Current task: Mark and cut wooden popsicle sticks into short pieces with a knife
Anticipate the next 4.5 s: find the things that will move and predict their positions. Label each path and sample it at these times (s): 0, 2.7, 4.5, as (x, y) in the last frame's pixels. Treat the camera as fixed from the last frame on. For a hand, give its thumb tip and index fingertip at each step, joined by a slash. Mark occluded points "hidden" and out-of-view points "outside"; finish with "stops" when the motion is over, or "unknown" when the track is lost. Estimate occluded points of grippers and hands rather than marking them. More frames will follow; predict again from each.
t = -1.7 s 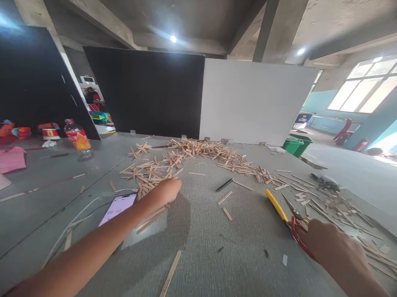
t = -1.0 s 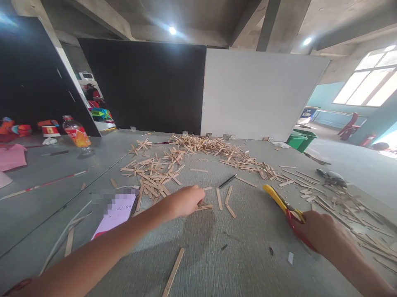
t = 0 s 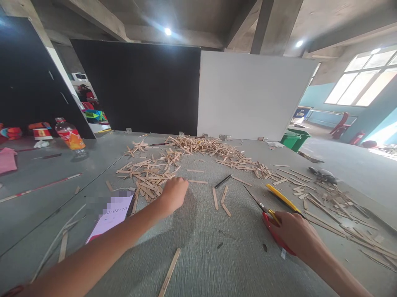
wooden popsicle stick: (226, 210) (234, 232) hidden
wooden popsicle stick: (215, 199) (215, 199) (223, 216)
left hand: (194, 196)/(194, 187) (215, 241)/(227, 241) (213, 230)/(214, 237)

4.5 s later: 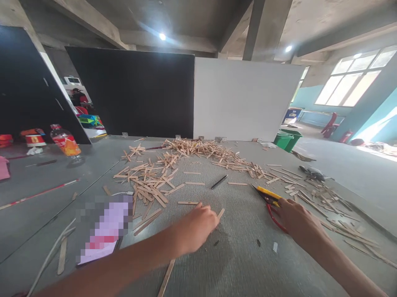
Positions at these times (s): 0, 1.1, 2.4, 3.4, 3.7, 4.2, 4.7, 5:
wooden popsicle stick: hidden hidden hidden hidden hidden hidden (235, 235) (235, 192)
left hand: (210, 230)/(211, 236) (186, 204)/(185, 196) (179, 199)/(178, 191) (179, 198)/(178, 191) (177, 197)/(175, 190) (182, 200)/(180, 191) (193, 212)/(198, 210) (214, 223)/(217, 212)

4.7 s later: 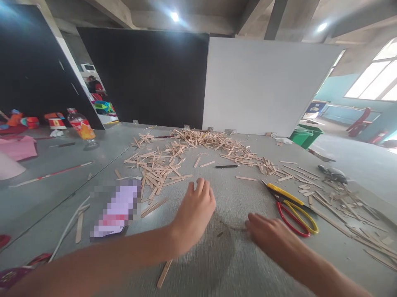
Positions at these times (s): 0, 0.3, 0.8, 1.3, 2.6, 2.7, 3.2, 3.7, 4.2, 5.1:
black pen: (226, 167) (226, 167) (226, 167) hidden (228, 191) stops
wooden popsicle stick: (239, 229) (242, 186) (224, 227) (223, 228) (215, 211) stops
left hand: (197, 203)/(203, 201) (218, 216)/(222, 204) (223, 238)/(217, 218) (227, 245)/(224, 231) (221, 237)/(221, 222) (221, 237)/(220, 223) (215, 241)/(219, 225) stops
right hand: (257, 232)/(252, 240) (254, 187)/(252, 193) (226, 213)/(225, 218) unknown

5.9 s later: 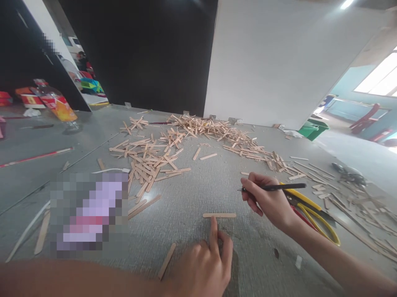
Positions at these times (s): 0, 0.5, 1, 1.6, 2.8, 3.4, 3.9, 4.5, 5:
black pen: (274, 187) (251, 207) stops
left hand: (216, 253)/(220, 236) (220, 256)/(221, 235) (218, 255)/(220, 235) (214, 257)/(220, 237) (214, 257)/(221, 235) (217, 255)/(220, 236) (227, 252)/(222, 226) (228, 254)/(224, 227) (228, 255)/(224, 228)
right hand: (237, 180)/(248, 198) (218, 209)/(232, 219) stops

